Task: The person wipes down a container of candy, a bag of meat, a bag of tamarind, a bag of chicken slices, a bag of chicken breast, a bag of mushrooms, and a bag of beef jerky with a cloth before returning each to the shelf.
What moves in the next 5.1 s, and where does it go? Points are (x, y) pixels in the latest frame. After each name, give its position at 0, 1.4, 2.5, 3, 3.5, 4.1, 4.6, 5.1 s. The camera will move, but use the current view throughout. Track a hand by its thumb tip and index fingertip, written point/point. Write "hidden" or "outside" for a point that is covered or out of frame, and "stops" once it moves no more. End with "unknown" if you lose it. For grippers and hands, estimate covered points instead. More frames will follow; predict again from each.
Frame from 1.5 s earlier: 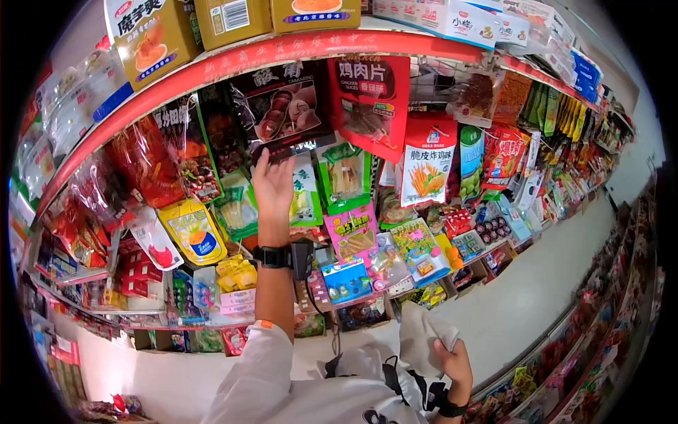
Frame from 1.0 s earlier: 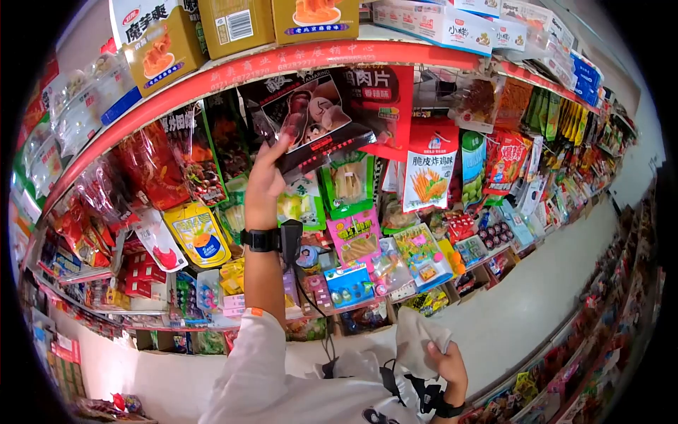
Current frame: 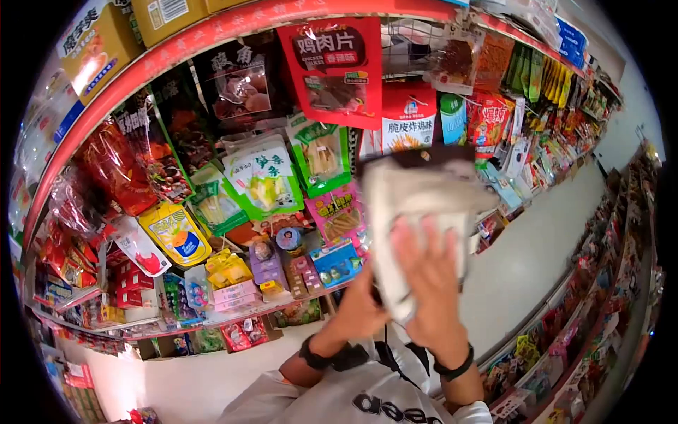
off-white cleaning cloth: (418, 212) (461, 242) (431, 342) (446, 271) (435, 267) (451, 252) (449, 299) (418, 306)
black tamarind bag: (418, 161) (394, 229) (439, 263) (395, 257) (379, 248) (401, 265) (430, 278) (414, 279)
left hand: (402, 303)/(387, 246) (397, 311)/(378, 250) (426, 301)/(406, 254) (369, 269)/(408, 262) (365, 267)/(391, 255) (390, 271)/(411, 264) (414, 286)/(411, 256) (391, 271)/(394, 259)
right hand: (408, 289)/(407, 241) (424, 299)/(436, 250) (484, 299)/(462, 288) (426, 313)/(438, 278) (410, 312)/(422, 270) (415, 289)/(431, 253) (434, 296)/(429, 282) (421, 291)/(411, 282)

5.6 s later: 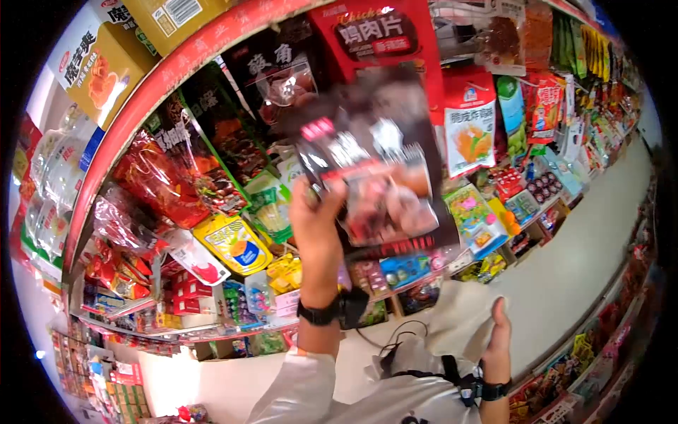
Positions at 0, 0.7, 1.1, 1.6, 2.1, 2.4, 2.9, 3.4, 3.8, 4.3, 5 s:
off-white cleaning cloth: (461, 318) (474, 283) (370, 87) (319, 81) hidden hidden hidden (346, 129) (402, 246) (444, 306) (445, 322)
black tamarind bag: (373, 170) (291, 108) (274, 108) (232, 140) (264, 110) (277, 110) (282, 110) (274, 110) (280, 94) (287, 90) (287, 90)
left hand: (341, 185)/(332, 174) (246, 109)/(233, 100) (237, 120)/(221, 113) (187, 171)/(173, 158) (228, 125)/(215, 115) (236, 122)/(225, 111) (242, 116)/(233, 106) (232, 110)/(224, 101) (246, 97)/(227, 88) (304, 135)/(289, 122) (398, 74)/(385, 69)
right hand: (503, 297)/(477, 293) (485, 265)/(478, 256) (337, 35)/(339, 16) (281, 45)/(266, 25) (279, 68)/(263, 60) (290, 67)/(274, 58) (305, 72)/(291, 61) (332, 87)/(324, 69) (413, 259)/(404, 217) (449, 316)/(447, 291) (453, 327)/(449, 307)

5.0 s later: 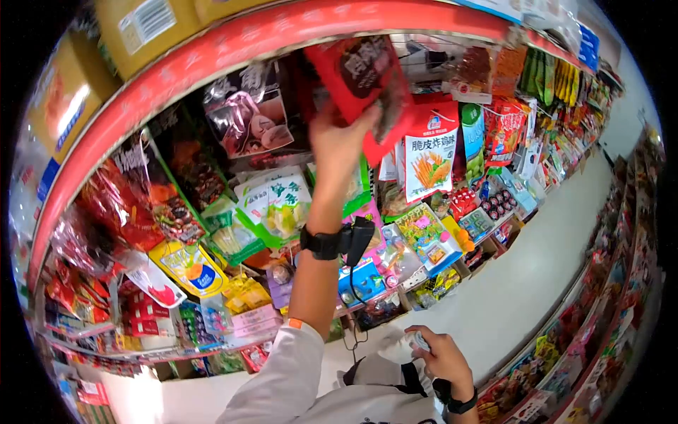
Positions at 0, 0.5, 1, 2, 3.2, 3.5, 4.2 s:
off-white cleaning cloth: (408, 344) (396, 348) (405, 365) outside (386, 333) (371, 387) (380, 402)
red chicken slices bag: (363, 90) (432, 134) (371, 272) outside (389, 279) (345, 298) (334, 312)
left hand: (370, 107)/(356, 99) (437, 150)/(438, 125) (379, 306)/(390, 260) (262, 399)/(331, 394) (348, 275)/(381, 278) (341, 303)/(354, 269) (334, 330)/(350, 298)
right hand: (415, 348)/(410, 331) (401, 352)/(399, 338) (425, 360)/(430, 357) outside (359, 376)/(365, 341) (385, 386)/(388, 374) (387, 386)/(399, 376)

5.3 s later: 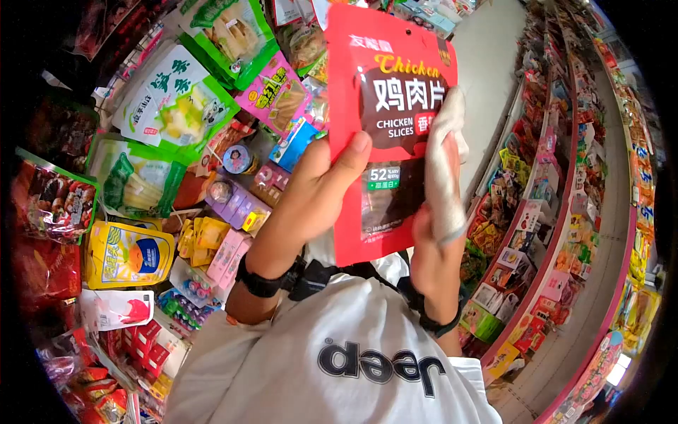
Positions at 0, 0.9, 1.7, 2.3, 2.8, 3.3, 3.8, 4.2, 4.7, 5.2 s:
off-white cleaning cloth: (443, 164) (374, 163) (459, 174) (499, 182) (397, 146) (421, 145) (491, 131) (495, 98) (465, 74) outside
red chicken slices bag: (390, 138) (337, 107) (440, 157) (411, 149) (375, 105) (345, 101) (450, 75) (428, 79) (393, 16) outside
left hand: (364, 135)/(376, 158) (288, 115)/(325, 114) (398, 168)/(373, 116) (387, 184)/(388, 140) (381, 192)/(370, 142) (378, 145)/(361, 113) (491, 116)/(465, 88) (430, 82)/(403, 66) outside unknown
right hand: (422, 204)/(438, 151) (380, 239)/(348, 181) (444, 209)/(421, 197) (515, 185)/(499, 173) (395, 214)/(373, 153) (429, 202)/(409, 155) (479, 145)/(488, 87) (491, 113)/(471, 94) (451, 52)/(434, 33) outside

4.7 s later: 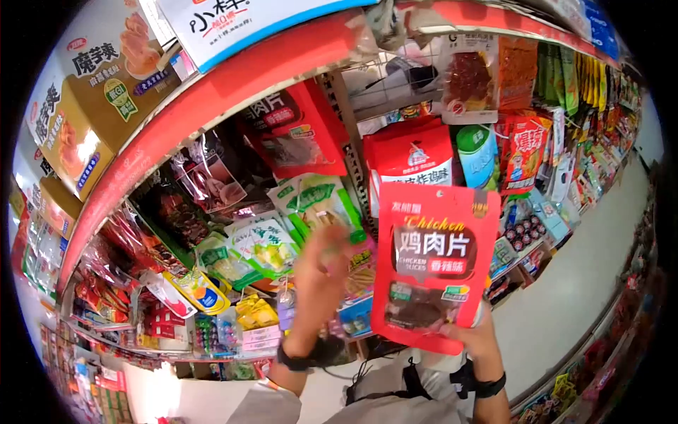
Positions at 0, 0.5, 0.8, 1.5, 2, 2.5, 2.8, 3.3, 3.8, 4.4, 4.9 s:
off-white cleaning cloth: (440, 355) (439, 311) (402, 283) (382, 269) (383, 253) (369, 243) (413, 285) (487, 307) (568, 299) (581, 273) (589, 244)
red chicken slices bag: (432, 267) (367, 213) (309, 187) (302, 179) (300, 181) (317, 170) (313, 154) (302, 132) stops
left hand: (347, 251)/(339, 234) (267, 111)/(260, 79) (272, 167)/(277, 138) (254, 182)/(270, 162) (198, 139)/(195, 119) (298, 137)/(268, 94) (297, 123)/(276, 86) (485, 307)/(486, 273) (565, 303)/(561, 290) (591, 141)/(584, 127) (570, 84)/(559, 80)
right hand: (441, 331)/(446, 303) (418, 288)/(410, 240) (376, 257)/(366, 212) (353, 223)/(341, 196) (347, 203)/(340, 178) (335, 200)/(336, 190) (394, 261)/(399, 250) (496, 293)/(491, 283) (566, 312)/(565, 302) (585, 281)/(581, 275) (593, 241)/(589, 236)

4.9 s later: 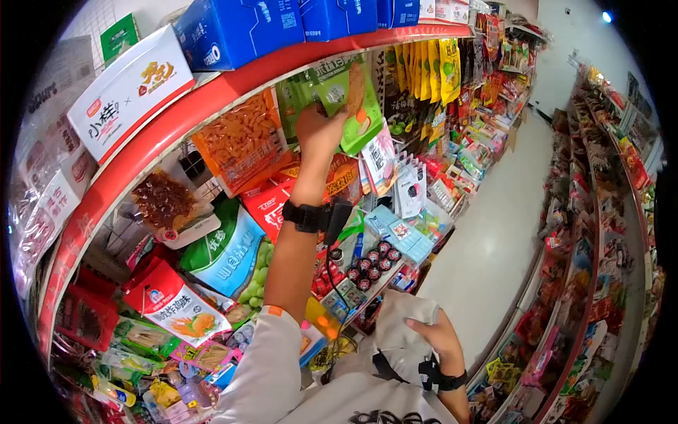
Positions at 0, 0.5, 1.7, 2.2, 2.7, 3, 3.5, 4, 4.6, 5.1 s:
off-white cleaning cloth: (403, 323) (406, 301) (386, 237) (396, 244) (396, 252) (398, 231) (429, 317) (436, 233) (412, 228) (412, 309)
green chicken breast bag: (352, 104) (374, 107) (342, 199) (343, 199) (346, 211) (389, 191) (393, 242) (407, 250) (390, 266) (343, 239)
left hand: (345, 106)/(331, 105) (362, 93)/(359, 86) (332, 238)/(366, 224) (333, 242)/(360, 232) (326, 245)/(361, 233) (370, 265)/(390, 258) (375, 243)/(367, 232) (400, 260)/(417, 250) (367, 267)/(388, 262) (341, 267)/(352, 252)
right hand: (407, 321)/(407, 308) (408, 298)/(408, 282) (384, 299)/(366, 252) (384, 305)/(372, 262) (390, 305)/(381, 265) (385, 291)/(381, 249) (451, 262)/(426, 256) (424, 275)/(420, 235) (396, 280)/(391, 235) (411, 308)/(409, 267)

